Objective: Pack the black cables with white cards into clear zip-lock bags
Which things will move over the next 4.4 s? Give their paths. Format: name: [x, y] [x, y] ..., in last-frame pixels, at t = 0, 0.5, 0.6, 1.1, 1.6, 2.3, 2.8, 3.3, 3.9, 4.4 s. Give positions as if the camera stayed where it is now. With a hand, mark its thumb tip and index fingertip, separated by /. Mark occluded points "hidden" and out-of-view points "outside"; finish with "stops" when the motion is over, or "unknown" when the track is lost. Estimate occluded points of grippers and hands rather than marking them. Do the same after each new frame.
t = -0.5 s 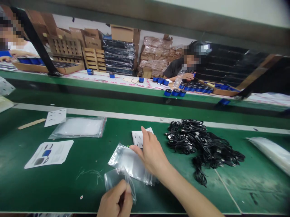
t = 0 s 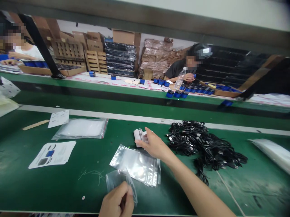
coiled black cable: [201, 170] [201, 170] [201, 170] [201, 170] [201, 170] [201, 170] [201, 170] [190, 171] [158, 185] [158, 189]
clear zip-lock bag: hidden [114, 175] [115, 171] [109, 165] [128, 177] [130, 174] [131, 178] [131, 170] [132, 169] [136, 170]
white printed card: [141, 137] [138, 177] [134, 191] [128, 204] [140, 196] [137, 186] [132, 179] [131, 170] [132, 169] [136, 169]
right hand: [137, 140]/[146, 127] [149, 176]/[146, 183] [142, 206]/[139, 208] outside/[131, 190] [144, 198]/[139, 202] [147, 203]/[143, 213] [143, 196]/[143, 192] [192, 173]/[191, 172] [154, 190]/[154, 185] [148, 185]/[155, 195]

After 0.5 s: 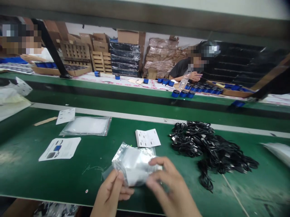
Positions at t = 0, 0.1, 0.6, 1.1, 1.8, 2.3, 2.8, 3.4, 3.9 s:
coiled black cable: [205, 175] [205, 175] [205, 175] [205, 175] [205, 175] [205, 175] [193, 172] [158, 184] [158, 188]
clear zip-lock bag: [116, 172] [117, 168] [111, 162] [129, 174] [131, 171] [132, 176] [132, 168] [133, 167] [137, 168]
white printed card: [138, 175] [135, 188] [129, 200] [140, 193] [137, 183] [132, 177] [132, 167] [133, 166] [137, 167]
left hand: [125, 170]/[128, 177] [123, 167]/[125, 173] [112, 169]/[115, 179] [129, 180]/[129, 191] [134, 191]/[137, 194] unknown
right hand: [149, 175]/[147, 181] [142, 204]/[139, 205] outside/[131, 187] [143, 196]/[139, 199] [147, 200]/[143, 210] [143, 194]/[143, 190] [195, 174]/[194, 173] [154, 188]/[154, 184] [148, 183]/[156, 194]

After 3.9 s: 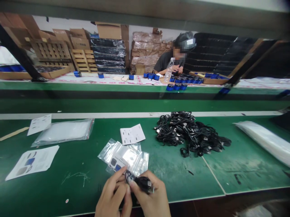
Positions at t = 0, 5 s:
left hand: [124, 187]/[129, 188] outside
right hand: [130, 180]/[138, 189] [130, 184]/[128, 177]

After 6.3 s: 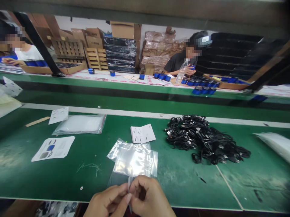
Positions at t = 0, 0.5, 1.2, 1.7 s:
right hand: [132, 198]/[132, 199] [133, 199]/[131, 201] [136, 196]/[127, 176] [138, 150]/[139, 140]

